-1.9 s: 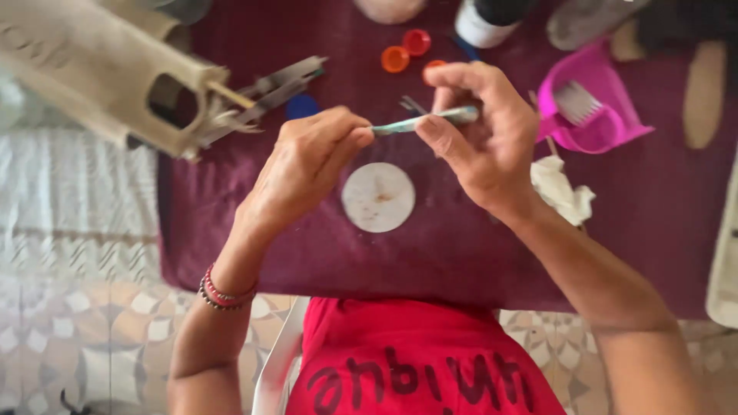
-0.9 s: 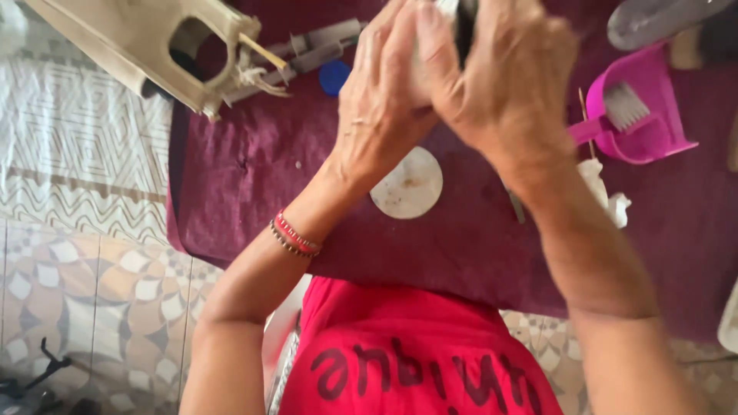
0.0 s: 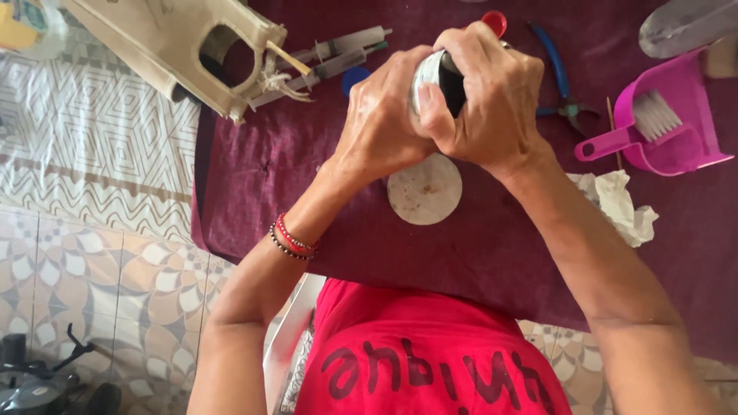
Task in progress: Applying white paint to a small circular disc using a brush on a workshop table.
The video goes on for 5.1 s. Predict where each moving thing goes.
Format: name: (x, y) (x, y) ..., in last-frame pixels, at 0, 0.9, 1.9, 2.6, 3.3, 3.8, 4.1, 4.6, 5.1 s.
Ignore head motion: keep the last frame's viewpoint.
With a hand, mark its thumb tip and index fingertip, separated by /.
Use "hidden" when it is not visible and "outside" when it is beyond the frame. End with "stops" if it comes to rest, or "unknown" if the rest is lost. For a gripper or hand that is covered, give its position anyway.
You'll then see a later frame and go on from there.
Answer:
light blue paintbrush: hidden hidden (464, 80) (625, 30) (649, 32) (470, 82) (450, 90) (465, 76) (501, 46)
white paint jar: (424, 101) (396, 134) (410, 109) (420, 105) (418, 97) stops
black jar lid: (445, 83) (417, 107) (440, 84) (576, 26) (561, 32) stops
left hand: (441, 114)/(430, 51) (416, 181)/(429, 108) (434, 150)/(411, 76) (431, 159)/(383, 38) (441, 144)/(371, 35) (430, 213)/(345, 121) (430, 234)/(391, 144) (431, 231)/(402, 148) (425, 225)/(408, 151)
right hand: (426, 84)/(440, 52) (392, 201)/(391, 70) (426, 116)/(428, 22) (539, 53)/(619, 22) (624, 12)/(611, 19) (462, 86)/(463, 72) (437, 93)/(438, 83) (458, 73)/(459, 72) (526, 20)/(510, 36)

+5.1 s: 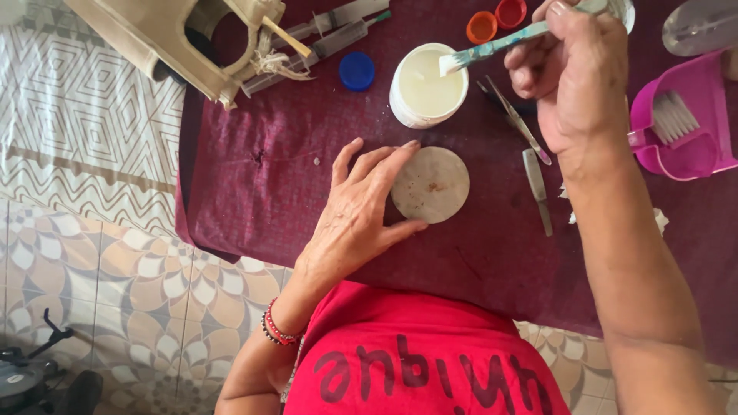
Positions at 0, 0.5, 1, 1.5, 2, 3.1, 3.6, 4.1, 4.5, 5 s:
light blue paintbrush: (521, 36) (529, 37) (516, 175) (441, 202) (443, 199) (442, 193) (447, 199) (450, 192) (453, 195) (459, 196)
left hand: (426, 225)/(412, 147) (427, 235)/(415, 145) (389, 225)/(390, 219) (431, 256)/(421, 237) (439, 253)/(421, 235) (421, 234)/(408, 221) (422, 233)/(408, 223) stops
right hand: (551, 8)/(532, 25) outside/(578, 21) (533, 192)/(509, 197) (442, 222)/(435, 207) (447, 218)/(439, 203) (442, 213)/(435, 197) (446, 222)/(441, 206) (450, 212)/(443, 195) (454, 215)/(448, 199) (460, 216)/(453, 202)

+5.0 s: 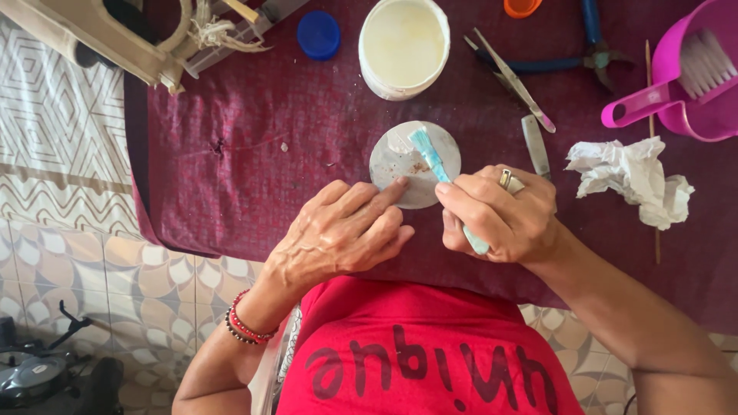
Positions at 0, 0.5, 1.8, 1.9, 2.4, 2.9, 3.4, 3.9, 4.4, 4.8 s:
light blue paintbrush: (445, 182) (446, 174) (461, 185) (463, 185) (457, 174) (440, 180) (435, 189) (432, 198) (416, 197) (405, 194)
left hand: (410, 227)/(391, 216) (409, 224)/(392, 216) (409, 220)/(390, 217) (408, 220)/(390, 216) (410, 223)/(391, 216) (406, 231)/(389, 222) (402, 236)/(385, 226) stops
right hand: (448, 206)/(438, 190) (448, 198)/(440, 178) (463, 202)/(460, 193) (463, 203)/(461, 194) (460, 198)/(448, 179) (445, 206)/(433, 187) (439, 212)/(428, 194) (428, 218)/(427, 203) (417, 219)/(413, 206) (409, 218)/(399, 203)

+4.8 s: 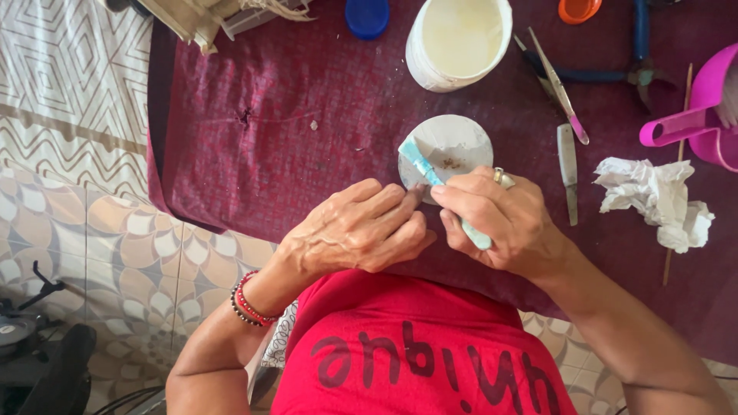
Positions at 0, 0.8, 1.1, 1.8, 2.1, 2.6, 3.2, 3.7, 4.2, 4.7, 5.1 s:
light blue paintbrush: (441, 188) (461, 181) (480, 199) (480, 177) (474, 186) (495, 179) (496, 201) (504, 176) (515, 172) (524, 202) (518, 192)
right hand: (442, 213)/(432, 197) (461, 201)/(455, 189) (477, 212)/(470, 200) (479, 204)/(471, 185) (473, 204)/(470, 197) (498, 203)/(487, 188) (497, 209)/(496, 212) (505, 189)/(498, 185) (515, 190)/(506, 180) (524, 204)/(525, 211) (516, 200)/(513, 199)

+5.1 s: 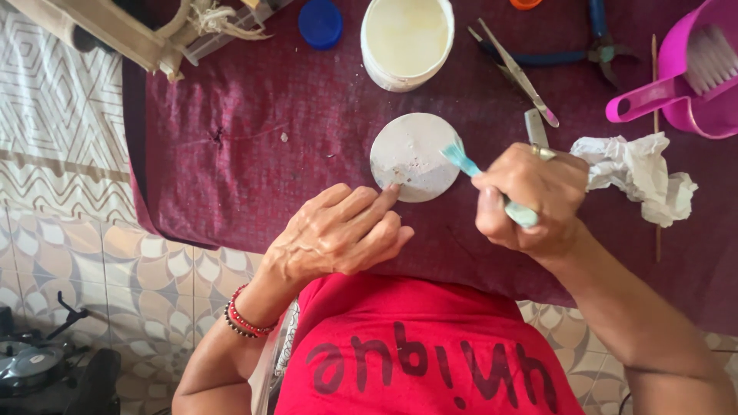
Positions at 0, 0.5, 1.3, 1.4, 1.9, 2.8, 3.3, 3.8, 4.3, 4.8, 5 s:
light blue paintbrush: (485, 182) (431, 164) (471, 187) (489, 132) (462, 55) (548, 137) (493, 187) (548, 145) (528, 142) (488, 140) (486, 149)
small circular disc: (416, 157) (416, 157) (416, 157) (416, 157) (416, 157) (416, 157) (416, 157) (424, 166) (438, 134) stops
left hand: (405, 226)/(389, 218) (403, 227)/(387, 217) (404, 229)/(384, 221) (410, 226)/(380, 226) (365, 193)/(357, 185) (404, 243)/(355, 141) (355, 189)/(338, 112) (415, 215)/(386, 123) (420, 194)/(383, 157) (415, 206)/(378, 205) (416, 207)/(376, 206)
right hand: (482, 191)/(484, 190) (428, 191)/(427, 172) (476, 206)/(464, 194) (500, 149)/(494, 140) (457, 49)/(468, 49) (573, 151)/(574, 148) (511, 181)/(475, 185) (591, 123)/(540, 142) (548, 123)/(517, 136) (499, 127)/(483, 131) (492, 139)/(476, 142)

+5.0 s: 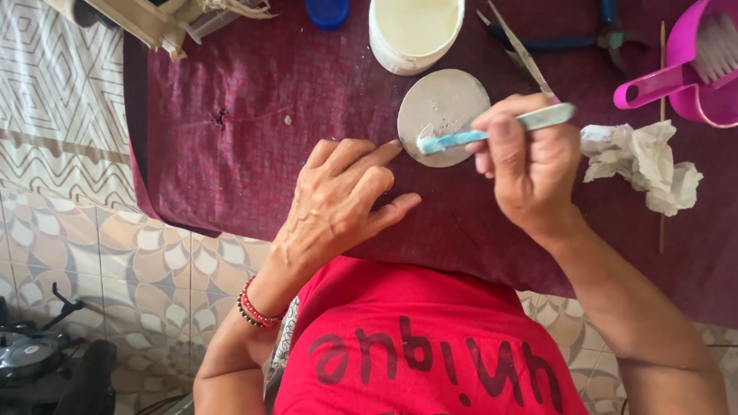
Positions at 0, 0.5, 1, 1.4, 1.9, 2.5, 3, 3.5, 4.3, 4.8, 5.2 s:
light blue paintbrush: (494, 130) (480, 127) (483, 125) (472, 124) (482, 127) (476, 132) (487, 128) (502, 126) (517, 123) (523, 131) (509, 135)
left hand: (420, 190)/(380, 189) (383, 186)/(358, 201) (367, 197)/(345, 212) (369, 195)/(347, 211) (373, 196)/(351, 211) (376, 195)/(353, 211) (377, 194)/(354, 212) (378, 196)/(356, 211) stops
right hand: (500, 119)/(482, 124) (486, 114)/(472, 119) (485, 115)/(467, 118) (479, 115)/(463, 116) (490, 116)/(472, 121) (483, 119)/(467, 125) (499, 111)/(481, 119) (507, 113)/(486, 121) (524, 105)/(505, 113) (526, 119)/(508, 123) (519, 119)/(502, 125)

